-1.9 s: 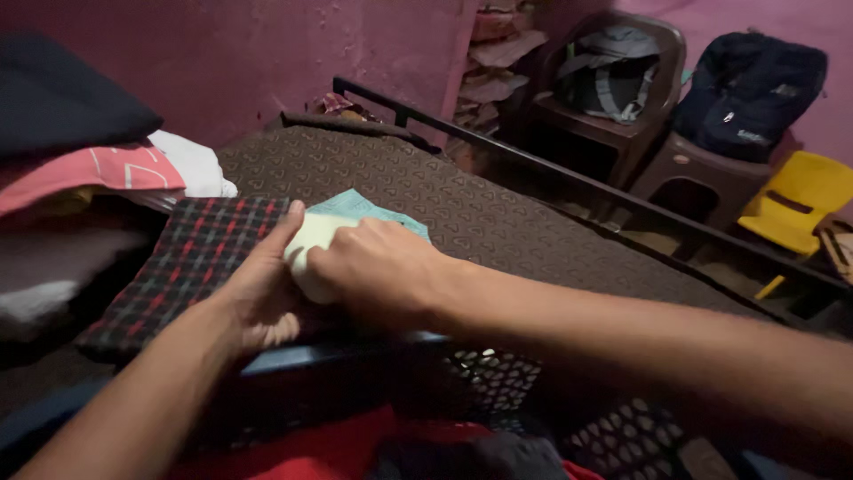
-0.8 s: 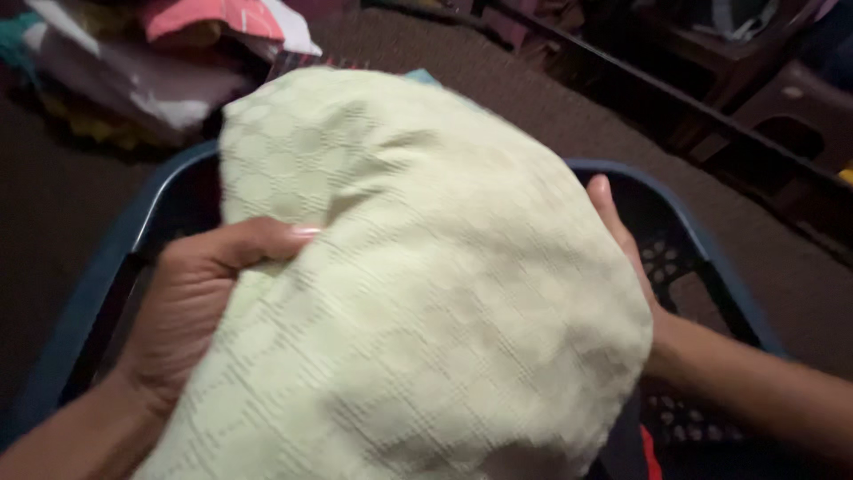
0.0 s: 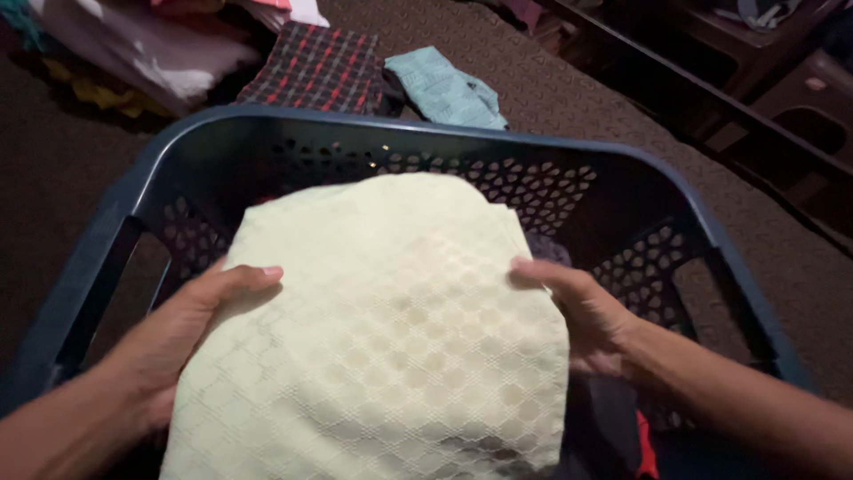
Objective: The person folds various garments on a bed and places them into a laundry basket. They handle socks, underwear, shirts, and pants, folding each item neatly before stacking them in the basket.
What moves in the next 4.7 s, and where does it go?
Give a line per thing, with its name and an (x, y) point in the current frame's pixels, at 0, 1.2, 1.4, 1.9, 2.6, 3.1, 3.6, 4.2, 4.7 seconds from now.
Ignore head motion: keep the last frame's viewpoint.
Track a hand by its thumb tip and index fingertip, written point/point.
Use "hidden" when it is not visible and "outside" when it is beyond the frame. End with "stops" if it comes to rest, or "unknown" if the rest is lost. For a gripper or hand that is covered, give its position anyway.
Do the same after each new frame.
pale green folded garment: (380, 333) (361, 327) (363, 318) (350, 230) stops
teal leaf-print cloth: (446, 88) (446, 88) (446, 88) (446, 88) (446, 88) (431, 84) (419, 90) (445, 123) (559, 298)
left hand: (269, 281)/(271, 282) outside/(327, 304) outside/(325, 303) (341, 167)/(352, 115) (365, 143)/(372, 107) (374, 158)/(389, 124) (404, 112)/(371, 127) (457, 75)/(482, 74) (574, 270)/(562, 237)
right hand: (523, 268)/(507, 269) outside/(336, 307) outside/(350, 318) (398, 189)/(398, 108) (429, 146)/(421, 85) (452, 131)/(438, 95) (441, 114)/(427, 102) (514, 73)/(509, 28) (660, 281)/(624, 266)

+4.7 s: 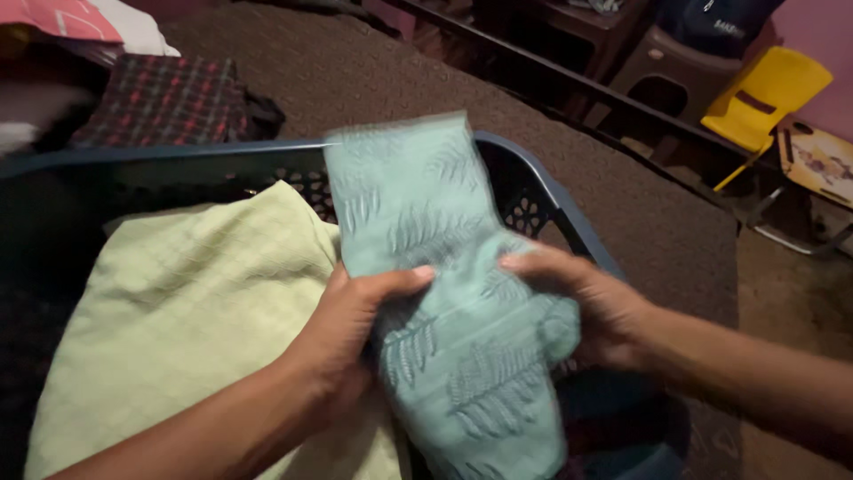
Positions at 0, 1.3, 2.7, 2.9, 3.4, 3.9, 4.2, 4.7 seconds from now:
teal leaf-print cloth: (446, 300) (390, 229) stops
red and black plaid cloth: (167, 104) (167, 104) (170, 124) (172, 123) (200, 89) (152, 87) (295, 197) (350, 330)
left hand: (423, 273)/(423, 244) (353, 259)/(325, 162) (134, 151)/(123, 189) (134, 141)/(133, 172) (127, 38)/(139, 43) outside/(93, 20) (1, 32)/(134, 69) (227, 282)/(241, 312)
right hand: (515, 266)/(505, 257) (361, 290)/(376, 164) (206, 111)/(216, 120) (230, 92)/(229, 116) (245, 54)/(203, 92) (235, 41)/(225, 52) (366, 172)/(378, 166) (395, 254)/(387, 257)

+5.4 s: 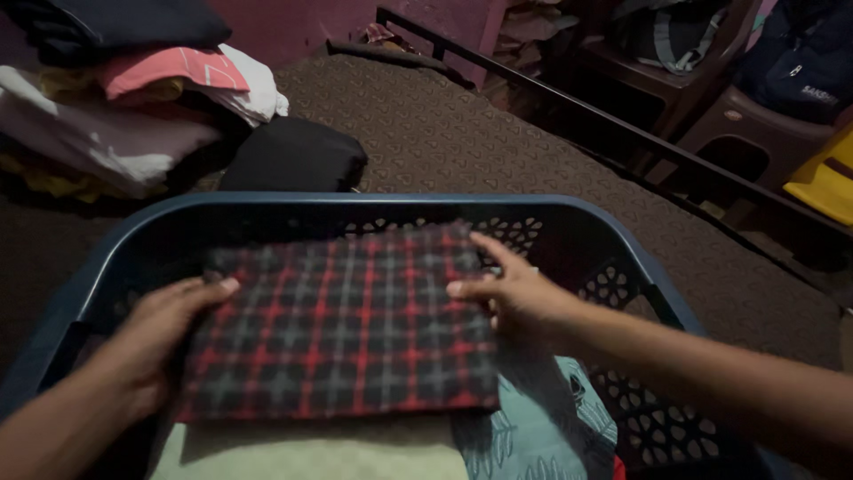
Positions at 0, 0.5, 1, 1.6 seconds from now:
red and black plaid cloth: (344, 324) (368, 344) (356, 348) (324, 303)
left hand: (229, 284)/(233, 300) (341, 307)/(328, 250) (345, 332)/(317, 273) (271, 187)/(242, 193)
right hand: (440, 289)/(459, 238) (380, 334)/(404, 243) (371, 379)/(385, 284) (306, 205)/(333, 161)

